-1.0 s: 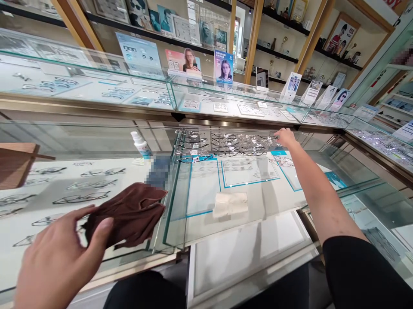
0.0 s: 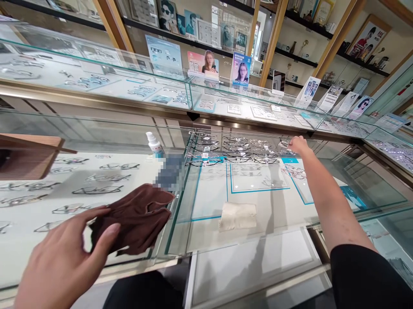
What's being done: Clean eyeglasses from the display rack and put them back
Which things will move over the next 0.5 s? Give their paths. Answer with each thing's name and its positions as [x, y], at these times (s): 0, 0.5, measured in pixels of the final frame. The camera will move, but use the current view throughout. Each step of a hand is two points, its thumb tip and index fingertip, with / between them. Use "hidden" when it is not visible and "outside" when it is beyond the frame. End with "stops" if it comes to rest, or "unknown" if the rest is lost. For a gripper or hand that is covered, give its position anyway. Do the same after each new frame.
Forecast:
thin metal-frame eyeglasses: [286, 144] [257, 225]
left hand: [112, 225]/[112, 202] [125, 220]/[118, 207]
right hand: [288, 146]/[288, 148] [271, 233]/[274, 237]

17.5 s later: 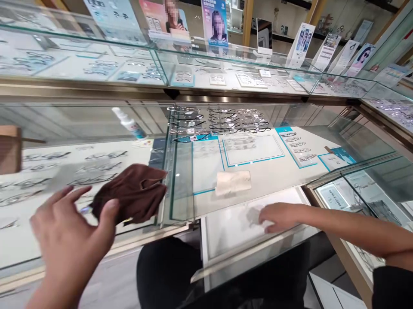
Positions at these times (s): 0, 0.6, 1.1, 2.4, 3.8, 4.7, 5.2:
dark-frame eyeglasses: [257, 127] [257, 127] [257, 127] [285, 179] [282, 173] stops
black-frame eyeglasses: [256, 122] [256, 122] [255, 122] [284, 176] [278, 162] stops
left hand: [119, 203]/[87, 176] [247, 140]/[245, 131] [254, 131]/[253, 130] [278, 179]/[279, 179] [278, 171]/[278, 173] [292, 234]/[290, 232] [220, 147]/[219, 149]
right hand: [266, 234]/[261, 228] [292, 165]/[291, 161] [295, 168]/[293, 163] [306, 162]/[305, 159] [308, 165]/[307, 161] [309, 163]/[306, 160] [302, 152]/[301, 152]

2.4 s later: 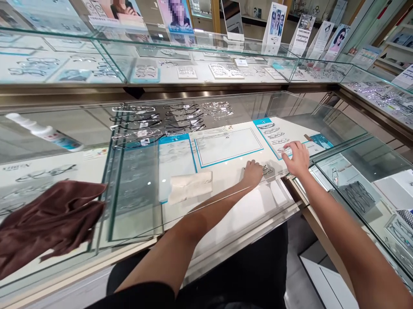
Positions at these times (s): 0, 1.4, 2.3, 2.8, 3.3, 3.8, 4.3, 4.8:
black-frame eyeglasses: [265, 168] [259, 154] stops
silver-frame eyeglasses: [218, 110] [218, 110] [218, 110] [218, 110] [218, 110] [222, 108] [228, 218] [233, 185]
left hand: [260, 171]/[261, 172] [260, 163]/[261, 165] [264, 230]/[262, 228] [182, 146]/[180, 148] [180, 141]/[174, 147] [183, 142]/[182, 147] [186, 145]/[186, 149] [181, 152]/[181, 153]
right hand: [284, 152]/[283, 148] [286, 154]/[284, 150] [286, 152]/[284, 149] [279, 141]/[278, 141] [226, 114]/[223, 106] [230, 112]/[233, 116] [247, 210]/[244, 215] [240, 181]/[239, 180]

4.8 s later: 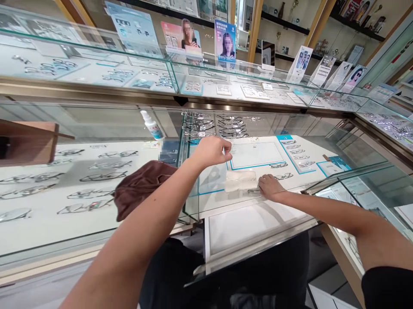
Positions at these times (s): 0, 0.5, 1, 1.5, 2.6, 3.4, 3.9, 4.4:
silver-frame eyeglasses: [257, 191] [272, 158] [272, 159] [273, 160] [273, 158] [272, 156] stops
right hand: [261, 188]/[260, 187] [277, 159]/[275, 157] [277, 161]/[273, 158] [276, 156]/[273, 158] [277, 159]/[276, 161] [277, 159]/[275, 161] [278, 158]/[273, 157] [277, 159]/[271, 155]

